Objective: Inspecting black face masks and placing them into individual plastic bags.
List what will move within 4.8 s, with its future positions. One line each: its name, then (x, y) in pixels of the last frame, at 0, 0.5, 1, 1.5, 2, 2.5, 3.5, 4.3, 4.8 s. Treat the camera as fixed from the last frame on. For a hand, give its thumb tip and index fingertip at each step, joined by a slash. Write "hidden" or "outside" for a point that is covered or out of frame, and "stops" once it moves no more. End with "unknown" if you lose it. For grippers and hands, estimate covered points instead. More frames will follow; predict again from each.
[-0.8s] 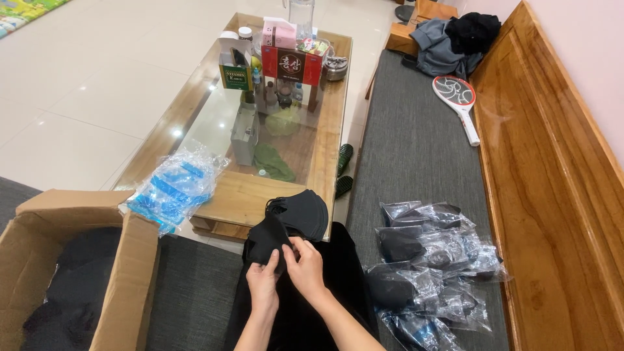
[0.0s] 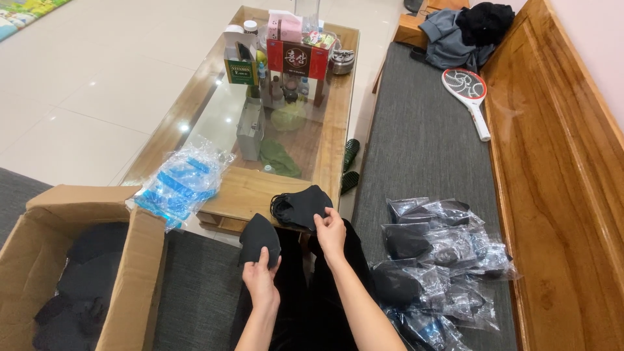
black face mask: (259, 241) (268, 242) (271, 241) (274, 242) (275, 241) (275, 241) (273, 240) (308, 208) (309, 209)
left hand: (261, 250)/(263, 260) (270, 251)/(272, 261) (273, 251)/(276, 259) (276, 251)/(278, 258) (277, 251)/(279, 260) (276, 251)/(278, 259) (276, 250)/(280, 251) (271, 250)/(271, 245) (271, 250)/(272, 245)
right hand: (317, 217)/(324, 210) (316, 220)/(327, 207) (316, 220)/(322, 207) (316, 220)/(322, 208) (316, 220)/(322, 207) (316, 222)/(323, 208) (287, 251)/(288, 252) (319, 218)/(326, 210) (322, 218)/(329, 208)

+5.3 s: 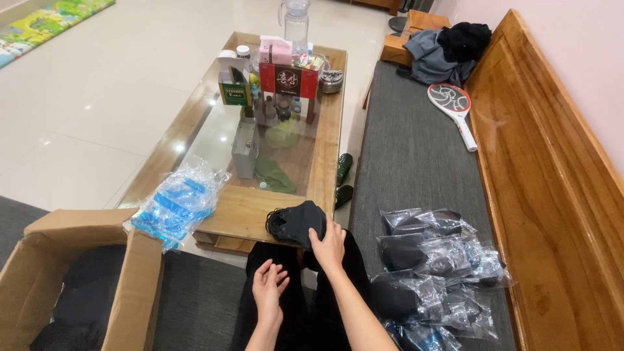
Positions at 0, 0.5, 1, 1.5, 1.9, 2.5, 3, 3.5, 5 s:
left hand: (272, 267)/(272, 262) (269, 270)/(268, 263) (273, 253)/(266, 242) (293, 232)/(288, 198) (298, 240)/(299, 212) (300, 235)/(305, 216) (305, 236)/(302, 205) (303, 234)/(301, 205) (300, 236)/(305, 207)
right hand: (311, 231)/(329, 215) (311, 231)/(328, 219) (308, 234)/(324, 226) (302, 237)/(314, 217) (303, 240)/(308, 225) (304, 240)/(307, 225) (307, 237)/(311, 221) stops

